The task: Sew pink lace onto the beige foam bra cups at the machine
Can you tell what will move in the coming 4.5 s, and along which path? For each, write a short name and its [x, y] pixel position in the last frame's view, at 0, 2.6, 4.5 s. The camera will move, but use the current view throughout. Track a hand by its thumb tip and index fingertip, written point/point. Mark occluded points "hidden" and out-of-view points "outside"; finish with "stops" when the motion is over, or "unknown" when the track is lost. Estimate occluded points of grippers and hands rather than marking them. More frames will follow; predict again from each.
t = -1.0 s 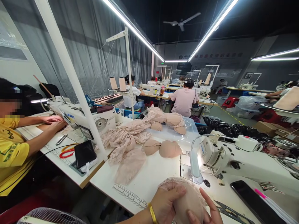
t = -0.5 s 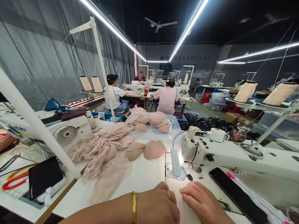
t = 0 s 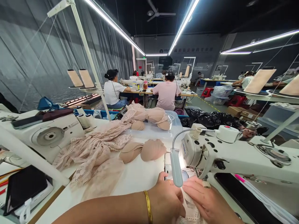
beige bra cup with pink lace: [191, 206] [181, 195] [180, 188]
left hand: [183, 220]/outside [166, 185]/[170, 186] [168, 183]/[173, 185]
right hand: [191, 193]/[181, 194] [197, 184]/[189, 178] [189, 189]/[183, 176]

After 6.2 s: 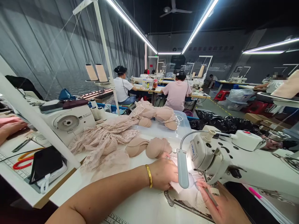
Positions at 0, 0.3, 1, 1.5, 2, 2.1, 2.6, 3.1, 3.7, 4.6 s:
beige bra cup with pink lace: [187, 190] [184, 188] [176, 170] [175, 160] [174, 157] stops
sheer pink lace piece: [114, 166] [114, 166] [114, 166] [114, 166] [114, 166] [114, 166] [131, 199] [135, 217] [143, 209] outside
beige foam bra cup: [137, 146] [137, 146] [137, 146] [137, 146] [137, 146] [137, 146] [137, 146] [137, 146] [138, 149] outside
left hand: [173, 182]/[174, 182] [174, 185]/[172, 186] [178, 198]/[173, 195] [178, 182]/[174, 183] [157, 221]/[160, 198] [141, 212]/[142, 187] [134, 178]/[129, 172] [140, 192]/[127, 189] [143, 141]/[141, 137] outside/[161, 200]
right hand: [201, 190]/[200, 189] [200, 195]/[193, 189] [194, 199]/[189, 198] [193, 192]/[185, 183] unknown

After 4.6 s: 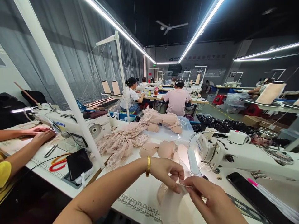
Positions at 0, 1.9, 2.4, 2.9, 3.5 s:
sheer pink lace piece: [173, 200] [168, 169] stops
beige foam bra cup: [189, 209] [188, 186] [182, 185] [183, 188] [187, 188]
left hand: [180, 197]/[180, 182] [189, 186]/[187, 184] stops
right hand: [188, 187]/[183, 189] [203, 192]/[194, 194] unknown

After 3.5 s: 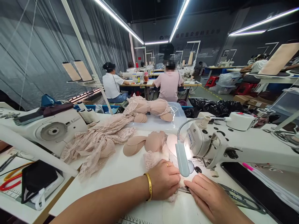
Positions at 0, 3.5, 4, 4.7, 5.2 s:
sheer pink lace piece: [155, 164] [165, 220] [168, 219] [181, 206] [179, 201]
beige foam bra cup: [177, 185] outside [178, 223] [192, 203] [192, 198]
left hand: [180, 185]/[177, 183] [163, 198]/[168, 192] [170, 201]/[174, 191] [177, 210]/[173, 208] [174, 199]/[175, 201]

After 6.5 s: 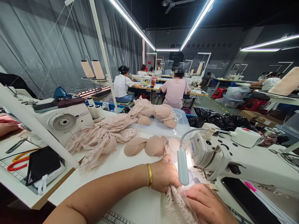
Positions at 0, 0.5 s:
left hand: [171, 188]/[168, 188] [175, 177]/[174, 181]
right hand: [193, 208]/[179, 198] [199, 198]/[187, 193]

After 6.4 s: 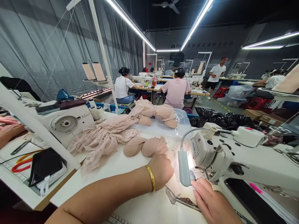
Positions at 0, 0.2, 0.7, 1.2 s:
sheer pink lace piece: [177, 182] [169, 165] [166, 162] [181, 189]
beige foam bra cup: [177, 174] [176, 168] [175, 165] [178, 162]

